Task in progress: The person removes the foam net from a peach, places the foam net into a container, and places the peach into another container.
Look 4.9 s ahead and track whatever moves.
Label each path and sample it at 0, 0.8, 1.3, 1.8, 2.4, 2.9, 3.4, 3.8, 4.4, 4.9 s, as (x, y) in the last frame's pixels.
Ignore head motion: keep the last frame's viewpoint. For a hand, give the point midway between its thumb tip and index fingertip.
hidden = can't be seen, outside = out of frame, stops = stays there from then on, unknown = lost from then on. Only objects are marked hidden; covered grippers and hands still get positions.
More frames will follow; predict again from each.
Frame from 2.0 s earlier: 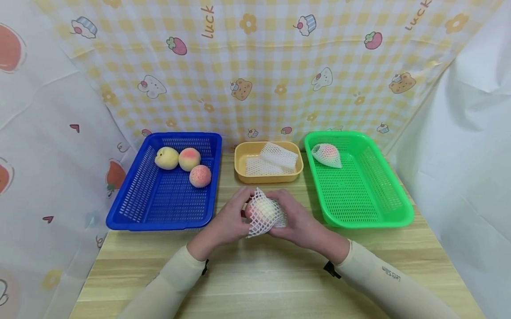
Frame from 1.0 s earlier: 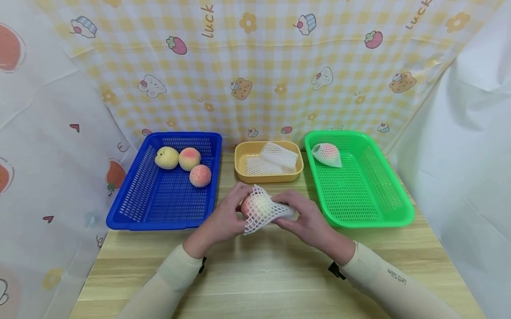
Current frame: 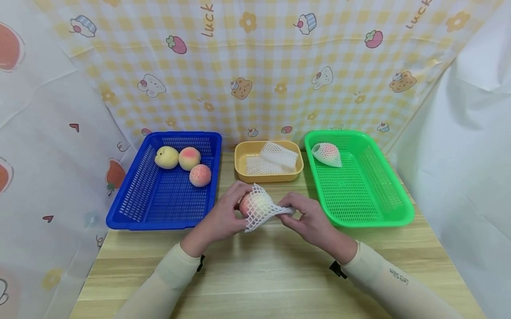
white foam net: (265, 209) (268, 206) (275, 201) (283, 200) (287, 197) (289, 195) (292, 187) (289, 181) (280, 159) (268, 152)
right hand: (275, 215) (283, 214) (289, 208) (293, 203) (298, 200) (300, 199) (303, 190) (301, 183) (291, 161) (277, 151)

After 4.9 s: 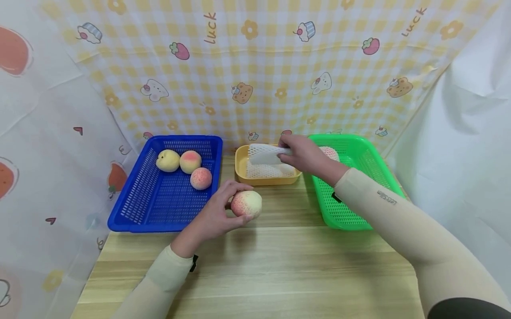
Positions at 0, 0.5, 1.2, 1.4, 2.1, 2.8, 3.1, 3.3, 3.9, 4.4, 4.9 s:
white foam net: (268, 155) (259, 156) (251, 149) (251, 150) (249, 162) (249, 164) (249, 164) (250, 164) (260, 164) stops
right hand: (278, 154) (265, 155) (257, 148) (255, 148) (253, 168) (255, 171) (256, 171) (256, 169) (257, 166) (266, 165) (278, 183)

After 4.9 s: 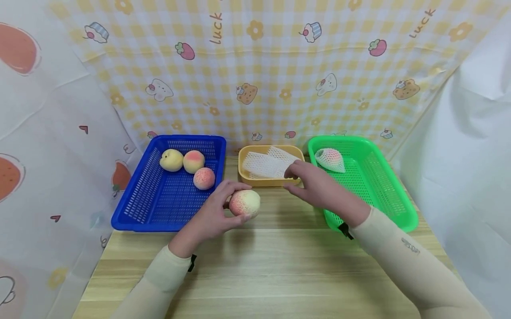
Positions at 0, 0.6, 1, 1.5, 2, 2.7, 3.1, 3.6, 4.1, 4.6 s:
pink and yellow peach: (244, 204) (246, 204) (245, 204) (243, 204) (222, 191) (188, 169) (178, 162) (175, 163) (182, 175) (185, 180)
left hand: (248, 204) (249, 203) (249, 203) (246, 204) (222, 191) (187, 168) (178, 162) (174, 164) (180, 175) (183, 179)
right hand: (282, 185) (286, 194) (278, 211) (275, 220) (276, 222) (277, 224) (277, 225) stops

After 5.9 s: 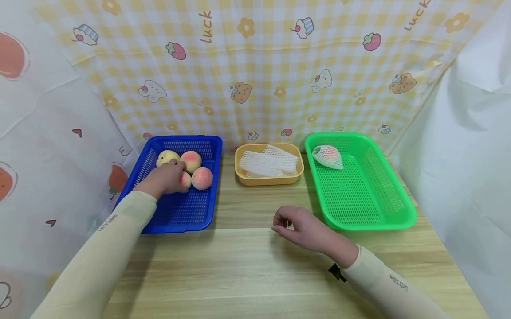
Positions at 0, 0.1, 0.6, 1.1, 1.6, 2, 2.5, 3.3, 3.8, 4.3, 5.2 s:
left hand: (181, 178) (182, 178) (181, 175) (181, 167) (213, 174) (230, 190) (259, 222) (263, 233) (262, 232) (260, 229) (262, 233)
right hand: (272, 230) (272, 230) (272, 230) (271, 230) (272, 230) (272, 230) (273, 230) (273, 231) (274, 231) (288, 217) (322, 173)

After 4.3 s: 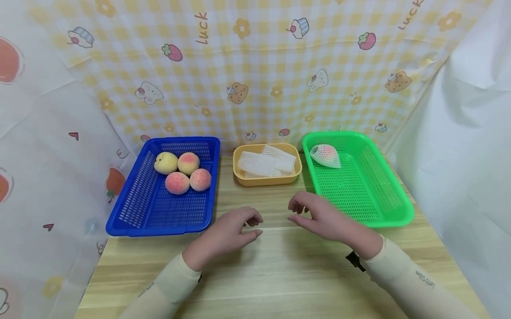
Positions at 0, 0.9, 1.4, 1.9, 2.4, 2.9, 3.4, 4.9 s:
left hand: (259, 229) (261, 234) (262, 234) (264, 233) (264, 235) (260, 238) (259, 243) (259, 238)
right hand: (286, 216) (320, 172) (328, 158) (329, 152) (327, 151) (322, 153) (319, 154) (323, 146)

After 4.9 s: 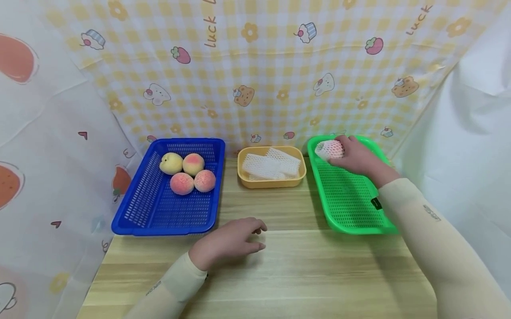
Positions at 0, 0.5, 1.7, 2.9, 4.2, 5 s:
peach wrapped in foam net: (331, 151) (330, 153) (312, 171) (279, 204) (274, 224) (278, 224)
right hand: (328, 150) (328, 153) (306, 171) (276, 206) (270, 225) (276, 224)

